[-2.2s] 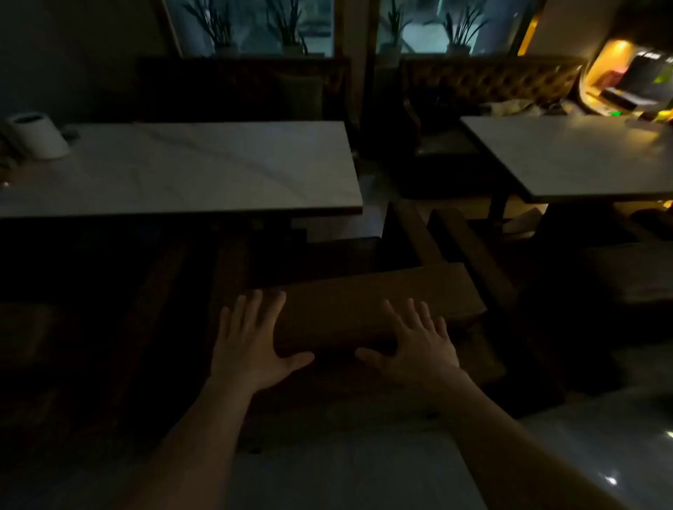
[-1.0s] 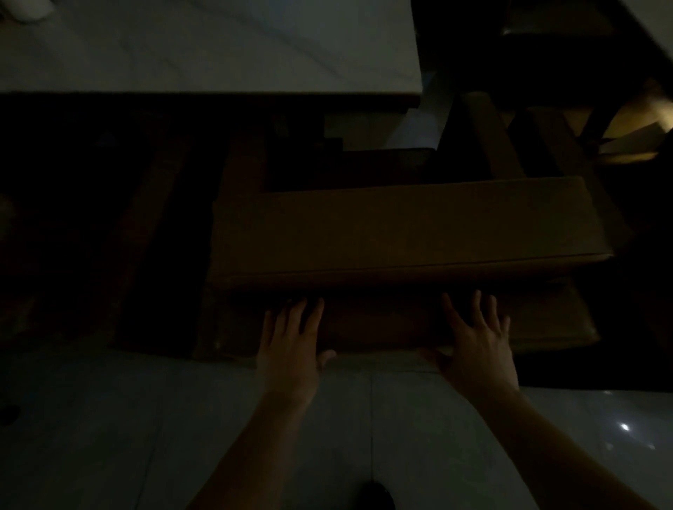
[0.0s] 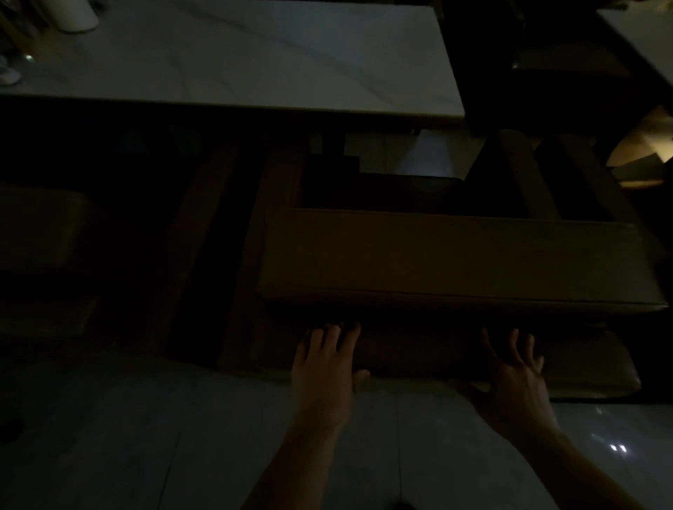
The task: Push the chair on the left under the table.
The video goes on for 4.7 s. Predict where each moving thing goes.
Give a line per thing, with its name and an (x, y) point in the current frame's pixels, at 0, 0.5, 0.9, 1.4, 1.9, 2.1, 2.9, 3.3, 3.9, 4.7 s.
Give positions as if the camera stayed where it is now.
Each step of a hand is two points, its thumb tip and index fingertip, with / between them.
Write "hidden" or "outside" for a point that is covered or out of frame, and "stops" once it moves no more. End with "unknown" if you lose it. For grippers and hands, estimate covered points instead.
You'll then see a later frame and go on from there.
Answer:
brown leather armchair: (457, 260) (664, 282) stops
brown leather armchair: (620, 195) (620, 195) (620, 195) (620, 195) (620, 195) (620, 195) (620, 195) outside outside outside
left hand: (370, 362)/(356, 316) (392, 389)/(367, 326) (573, 441)/(518, 332) outside outside outside outside outside outside outside
right hand: (451, 375)/(483, 324) (468, 401)/(496, 341) outside unknown

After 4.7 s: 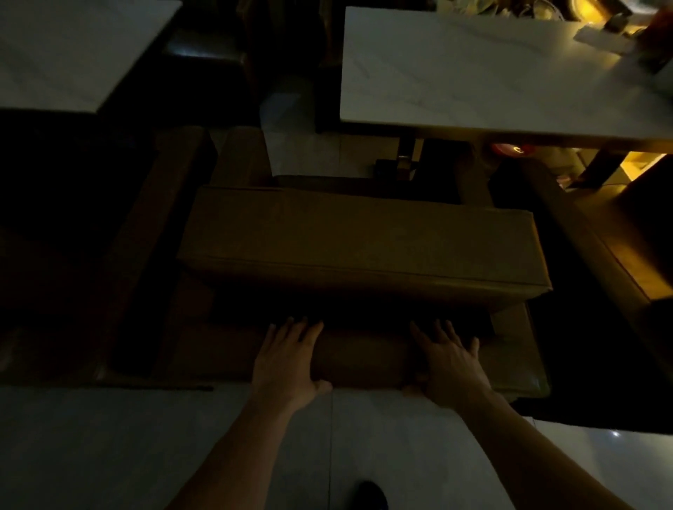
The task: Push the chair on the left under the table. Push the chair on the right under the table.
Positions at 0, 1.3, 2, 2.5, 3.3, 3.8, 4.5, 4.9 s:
brown leather armchair: (365, 242) (543, 284) stops
brown leather armchair: (631, 247) (631, 247) (631, 247) (625, 273) (633, 305) (631, 309) (619, 263) (623, 271)
left hand: (335, 382)/(320, 313) outside outside outside outside outside outside outside
right hand: (401, 382)/(412, 313) outside outside outside outside outside outside outside

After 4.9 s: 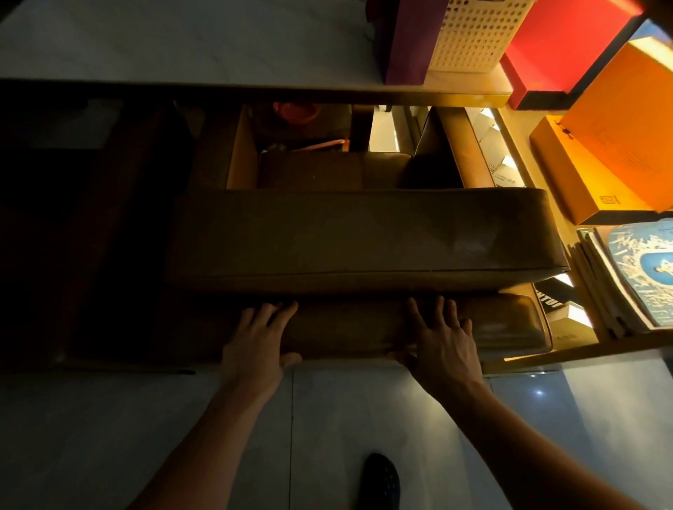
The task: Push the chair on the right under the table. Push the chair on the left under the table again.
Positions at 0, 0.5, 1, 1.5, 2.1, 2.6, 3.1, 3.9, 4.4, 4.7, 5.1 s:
brown leather armchair: (53, 252) (53, 252) (53, 252) (53, 252) (53, 252) (53, 252) outside outside outside (16, 207) (37, 195)
brown leather armchair: (366, 234) (365, 236) (360, 242) (390, 243) stops
left hand: (303, 348)/(295, 298) (302, 348)/(298, 296) (319, 365)/(300, 307) (81, 408)/(56, 330) outside outside outside outside outside outside outside
right hand: (386, 348)/(413, 293) (391, 349)/(414, 293) (396, 350)/(416, 300) (191, 400)/(221, 325) outside outside outside outside outside outside outside

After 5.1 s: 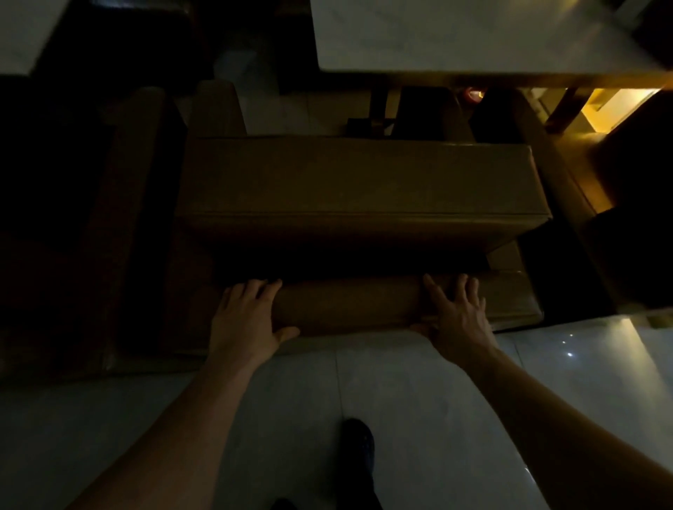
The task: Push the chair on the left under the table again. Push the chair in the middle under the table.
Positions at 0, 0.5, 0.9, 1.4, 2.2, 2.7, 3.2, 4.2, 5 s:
brown leather armchair: (53, 247) (53, 247) (53, 247) (53, 247) (53, 247) (53, 247) outside outside outside
brown leather armchair: (361, 181) (363, 191) (368, 190) (366, 211) stops
left hand: (302, 323)/(278, 273) (304, 327)/(282, 278) (304, 329)/(281, 277) (244, 327)/(220, 266) outside outside outside outside outside
right hand: (411, 320)/(432, 270) (413, 325)/(432, 274) (413, 328)/(430, 276) (312, 319)/(334, 263) outside outside outside outside outside

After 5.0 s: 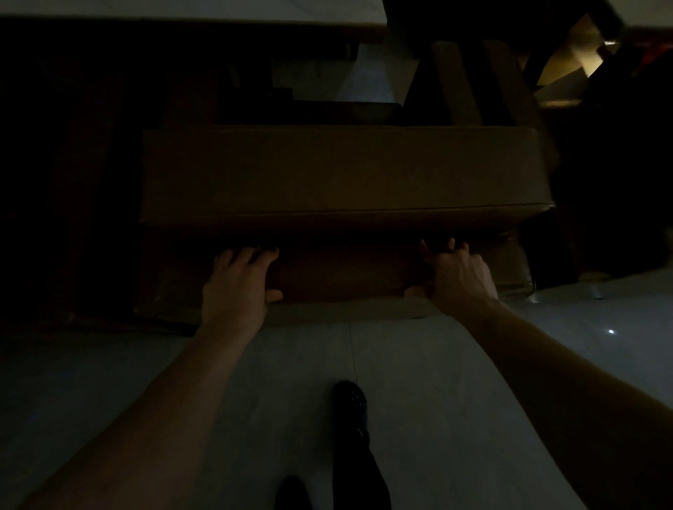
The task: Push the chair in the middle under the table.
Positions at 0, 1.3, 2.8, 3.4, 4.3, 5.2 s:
brown leather armchair: (345, 174) (337, 200) (368, 191) (386, 191) (379, 203) (373, 170)
left hand: (279, 289)/(273, 247) (314, 286)/(299, 242) (281, 297)/(269, 239) (271, 295)/(258, 247) (248, 301)/(243, 251) (265, 296)/(252, 246)
right hand: (405, 289)/(421, 236) (415, 281)/(425, 237) (344, 293)/(361, 232) (337, 299)/(358, 245) (316, 306)/(338, 250) (336, 296)/(352, 241)

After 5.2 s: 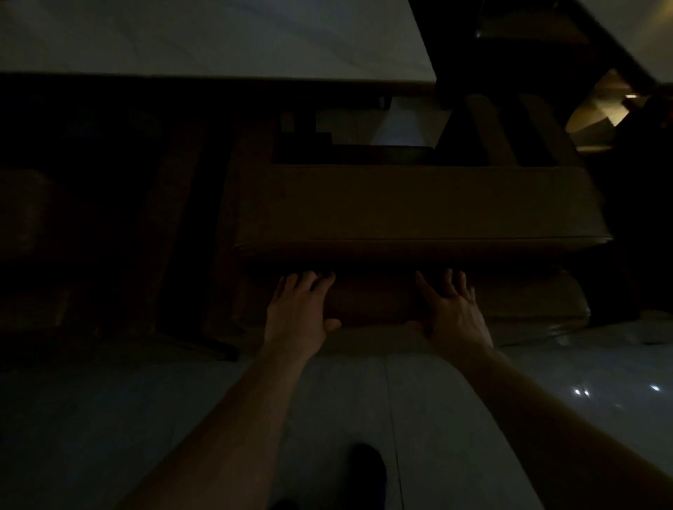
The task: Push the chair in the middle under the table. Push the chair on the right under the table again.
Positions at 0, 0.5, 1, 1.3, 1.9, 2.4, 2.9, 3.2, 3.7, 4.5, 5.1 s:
brown leather armchair: (421, 205) (418, 221) (411, 208) (415, 217) (414, 235) (365, 223) stops
brown leather armchair: (636, 195) (636, 195) (636, 195) (636, 195) (636, 195) (636, 195) (636, 195) (636, 195) (636, 195) outside outside
left hand: (341, 314)/(331, 267) (345, 319)/(334, 275) (344, 311)/(334, 266) (345, 312)/(335, 268) (340, 310)/(332, 264) (474, 294)/(438, 255) outside outside outside outside outside
right hand: (406, 318)/(421, 266) (411, 319)/(421, 270) (411, 314)/(421, 265) (411, 314)/(421, 266) (410, 316)/(415, 267) (538, 297)/(526, 274) outside outside outside outside outside

